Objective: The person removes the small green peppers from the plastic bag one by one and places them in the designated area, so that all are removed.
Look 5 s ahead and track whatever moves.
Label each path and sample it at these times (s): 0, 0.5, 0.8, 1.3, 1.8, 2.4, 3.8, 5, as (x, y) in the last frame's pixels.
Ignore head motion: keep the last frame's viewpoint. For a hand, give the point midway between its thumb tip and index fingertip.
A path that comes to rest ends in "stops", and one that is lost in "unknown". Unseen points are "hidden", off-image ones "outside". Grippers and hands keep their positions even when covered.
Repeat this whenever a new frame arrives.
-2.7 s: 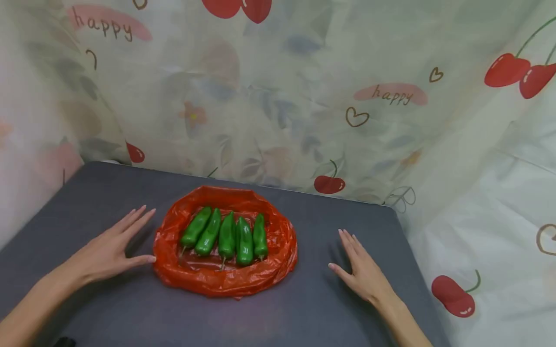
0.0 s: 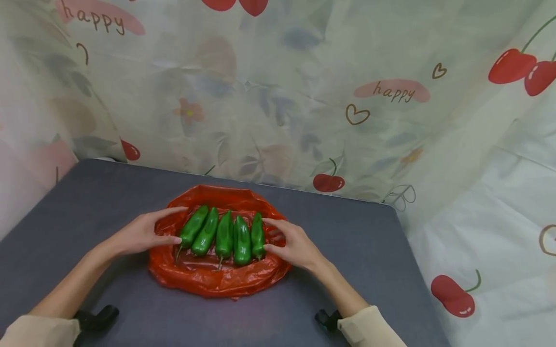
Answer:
small green pepper: (257, 236) (257, 236) (258, 236) (258, 235) (257, 231) (258, 224) (297, 208) (321, 207)
right hand: (264, 232) (258, 234) (255, 232) (254, 233) (256, 230) (258, 226) (295, 209) (319, 207)

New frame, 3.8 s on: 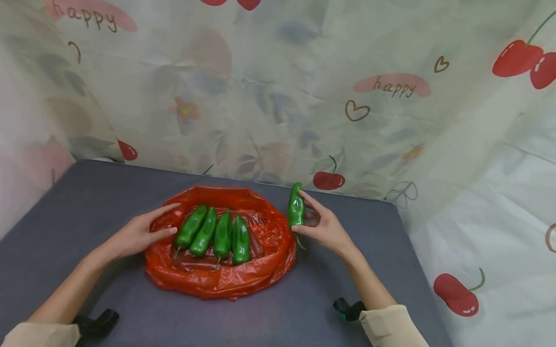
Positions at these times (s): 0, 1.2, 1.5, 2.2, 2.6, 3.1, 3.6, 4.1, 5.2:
small green pepper: (296, 207) (320, 205) (321, 207) (318, 210) stops
right hand: (294, 208) (318, 205) (318, 206) (317, 210) (315, 211) (315, 212) (316, 210) (322, 207) (315, 215)

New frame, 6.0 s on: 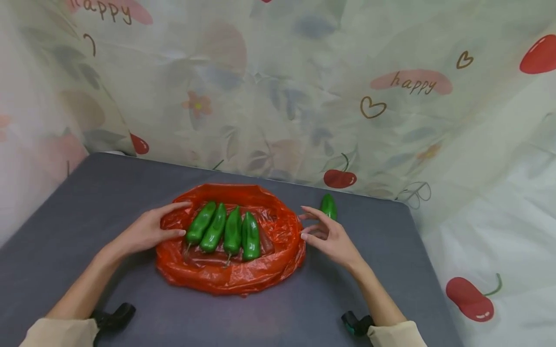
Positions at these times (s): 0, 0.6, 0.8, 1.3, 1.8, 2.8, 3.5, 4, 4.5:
small green pepper: (251, 237) (251, 237) (251, 237) (251, 237) (251, 237) (250, 238) (253, 232) (259, 228) (271, 226)
right hand: (301, 220) (278, 222) (274, 223) (261, 232) (254, 238) (249, 241) (253, 235) (259, 232) (270, 230)

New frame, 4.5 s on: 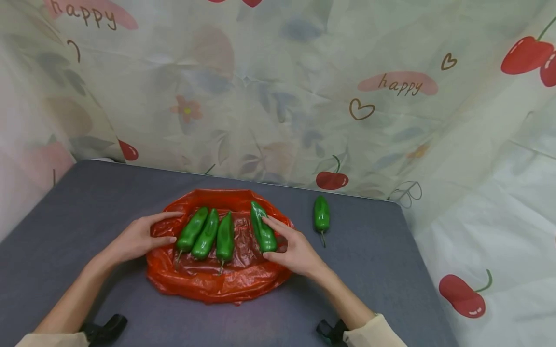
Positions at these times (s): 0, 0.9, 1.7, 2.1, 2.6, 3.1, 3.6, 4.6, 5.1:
small green pepper: (263, 229) (289, 224) (321, 227) (333, 223) (340, 219) (340, 217) (340, 216) stops
right hand: (263, 233) (288, 232) (319, 233) (331, 227) (337, 223) (338, 220) (337, 218) (336, 218) (341, 218)

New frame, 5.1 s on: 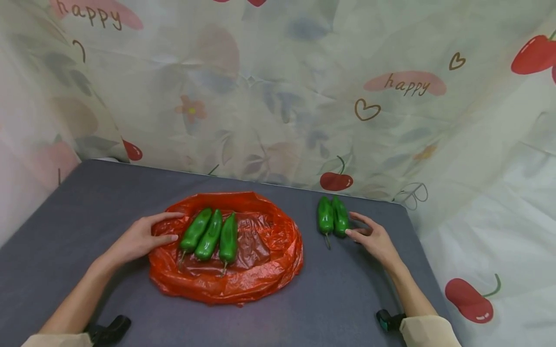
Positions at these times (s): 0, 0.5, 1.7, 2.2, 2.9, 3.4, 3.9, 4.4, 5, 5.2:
right hand: (345, 219) (347, 218) (311, 225) (295, 225) (268, 227) (255, 232) (243, 233) (236, 236) (228, 238) (227, 240)

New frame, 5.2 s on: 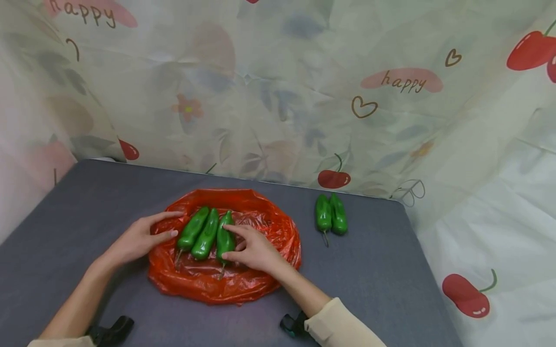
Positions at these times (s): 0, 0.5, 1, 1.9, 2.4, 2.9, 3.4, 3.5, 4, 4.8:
small green pepper: (226, 238) (225, 238) (227, 237) (233, 233) (246, 227) (262, 223) (273, 221) (277, 221) (295, 218) (329, 217)
right hand: (225, 238) (223, 240) (224, 241) (231, 235) (245, 228) (265, 223) (276, 223) (279, 223) (298, 219) (331, 217)

